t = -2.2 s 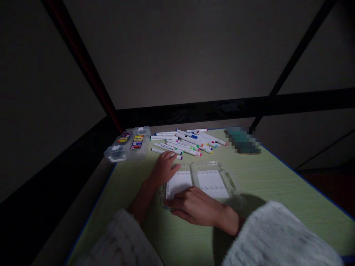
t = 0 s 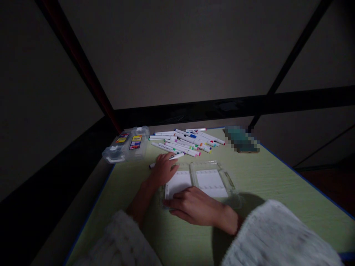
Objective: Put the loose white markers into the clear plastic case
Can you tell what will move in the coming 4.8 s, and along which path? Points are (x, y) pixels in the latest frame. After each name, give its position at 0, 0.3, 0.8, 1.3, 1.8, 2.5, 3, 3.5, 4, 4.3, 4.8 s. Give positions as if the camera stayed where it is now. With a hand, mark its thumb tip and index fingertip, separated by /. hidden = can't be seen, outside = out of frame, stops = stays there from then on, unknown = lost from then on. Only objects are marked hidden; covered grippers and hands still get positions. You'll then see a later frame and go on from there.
white marker with purple end: (168, 160) (167, 160) (172, 154) (166, 150) (162, 148) (173, 158) (175, 160) (174, 162) (173, 173) (172, 176) (173, 182)
left hand: (177, 166)/(179, 162) (177, 166)/(178, 161) (173, 159)/(180, 153) (167, 158)/(175, 148) (167, 152)/(164, 141) (175, 152)/(169, 142) (179, 156)/(169, 142) (181, 159)/(168, 140) (179, 155)/(176, 146) (175, 155)/(174, 152) (175, 159)/(173, 160)
right hand: (172, 212)/(165, 207) (172, 213)/(164, 206) (173, 212)/(166, 207) (173, 211)/(166, 207) (174, 212)/(166, 206) (177, 194)/(167, 186) (178, 189)/(172, 182) (178, 193)/(174, 188) (173, 202)/(170, 196) (172, 204)/(170, 198) (169, 213)/(170, 206)

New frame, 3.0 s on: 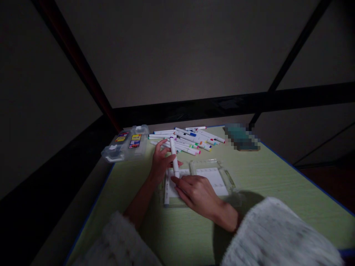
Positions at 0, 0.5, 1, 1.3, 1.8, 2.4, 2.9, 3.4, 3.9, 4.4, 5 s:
white marker with purple end: (174, 159) (174, 161) (173, 171) (172, 175) (172, 181) (172, 183) (171, 184) (170, 184) (170, 185) (173, 183) (171, 177)
left hand: (178, 155)/(168, 140) (180, 157)/(167, 138) (178, 153)/(175, 144) (175, 154)/(173, 151) (174, 158)/(172, 159) (177, 162)/(173, 161) (172, 160)/(172, 161) (173, 161)/(173, 161) (172, 160)/(172, 161) (173, 160)/(173, 160) (168, 156)/(167, 156)
right hand: (177, 188)/(171, 181) (177, 192)/(173, 187) (172, 201)/(170, 195) (171, 203)/(170, 197) (169, 212)/(170, 204) (171, 216)/(169, 208) (174, 207)/(163, 208) (174, 206)/(164, 210) (172, 215)/(161, 209) (174, 217)/(170, 207) (174, 205)/(172, 200)

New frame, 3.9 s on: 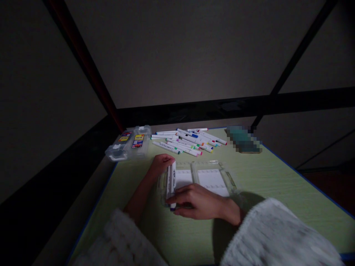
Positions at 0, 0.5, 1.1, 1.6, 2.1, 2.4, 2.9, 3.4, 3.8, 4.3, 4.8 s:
white marker with purple end: (173, 184) (176, 182) (174, 176) (175, 170) (180, 163) (185, 160) (229, 140) (234, 149) (225, 151) stops
left hand: (175, 160)/(175, 161) (176, 160)/(175, 160) (171, 156)/(170, 156) (166, 152)/(165, 152) (167, 152)/(164, 152) (171, 152)/(170, 153) (173, 156)/(172, 158) stops
right hand: (176, 213)/(165, 207) (178, 215)/(173, 205) (177, 203)/(176, 199) (183, 192)/(179, 187) (193, 174)/(187, 167) (196, 166)/(197, 167) (236, 155)/(230, 144) (242, 158)/(235, 152) (233, 159)/(225, 152) stops

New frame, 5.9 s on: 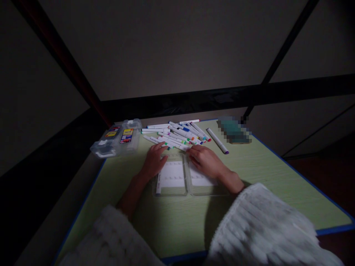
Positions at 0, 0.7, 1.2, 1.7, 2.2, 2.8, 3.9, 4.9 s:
white marker with dark teal end: (155, 143) (154, 147) (155, 148) (154, 153) (153, 155) (161, 150) (178, 153) (184, 147)
left hand: (166, 156)/(168, 148) (167, 158)/(171, 154) (168, 158)/(171, 153) (168, 158)/(171, 154) (167, 157)/(170, 153) (160, 156)/(172, 151) (176, 160)/(180, 149) (178, 162)/(180, 152)
right hand: (191, 157)/(186, 155) (189, 161)/(185, 160) (188, 161)/(185, 161) (189, 162)/(185, 161) (188, 162)/(186, 163) (188, 161)/(187, 164) (185, 149)/(186, 150) (188, 144)/(188, 145)

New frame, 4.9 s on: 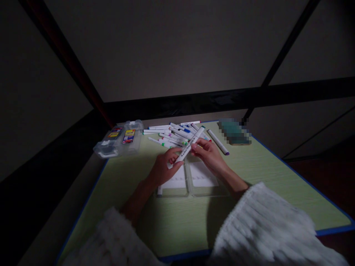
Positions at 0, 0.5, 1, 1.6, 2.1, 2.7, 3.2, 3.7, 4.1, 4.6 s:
white marker with dark teal end: (187, 148) (185, 161) (180, 170) (170, 166) (171, 168) (170, 167) (170, 169) (170, 169) (169, 170) (170, 173)
left hand: (181, 163)/(183, 153) (176, 152)/(174, 153) (175, 149)/(166, 147) (163, 145)/(157, 142) (167, 147)/(160, 145) (168, 148)/(164, 145) (168, 149)/(164, 146) (169, 149)/(164, 146) (167, 149)/(166, 146) (166, 152)/(167, 151)
right hand: (191, 145)/(190, 146) (184, 153)/(186, 149) (177, 162)/(184, 159) (173, 181)/(183, 185) (175, 189)/(185, 184) (174, 190)/(182, 186) (176, 193)/(180, 190) (174, 194)/(182, 189) (173, 194)/(183, 188) (172, 200)/(180, 189)

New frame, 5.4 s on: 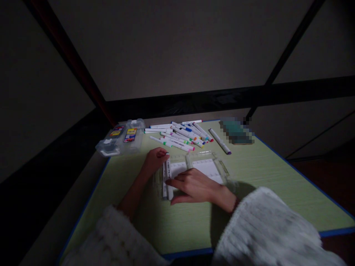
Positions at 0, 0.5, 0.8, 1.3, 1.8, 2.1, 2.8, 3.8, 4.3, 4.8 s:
white marker with dark teal end: (169, 177) (169, 177) (169, 176) (169, 177) (168, 177) (168, 171) (170, 150) (220, 131) (222, 140) (220, 140)
left hand: (169, 156)/(167, 154) (169, 157)/(167, 155) (170, 157)/(167, 155) (170, 156)/(166, 154) (169, 156)/(166, 154) (166, 151)/(163, 151) (154, 143)/(147, 142) (159, 148)/(153, 146) (160, 149)/(155, 147) (162, 150)/(157, 148)
right hand: (171, 204)/(167, 185) (171, 205)/(166, 185) (171, 205)/(167, 186) (171, 206)/(167, 186) (169, 206)/(168, 186) (169, 196)/(169, 181) (187, 158)/(185, 156) (230, 142)/(230, 140) (229, 146)/(230, 146) (226, 146)/(226, 147)

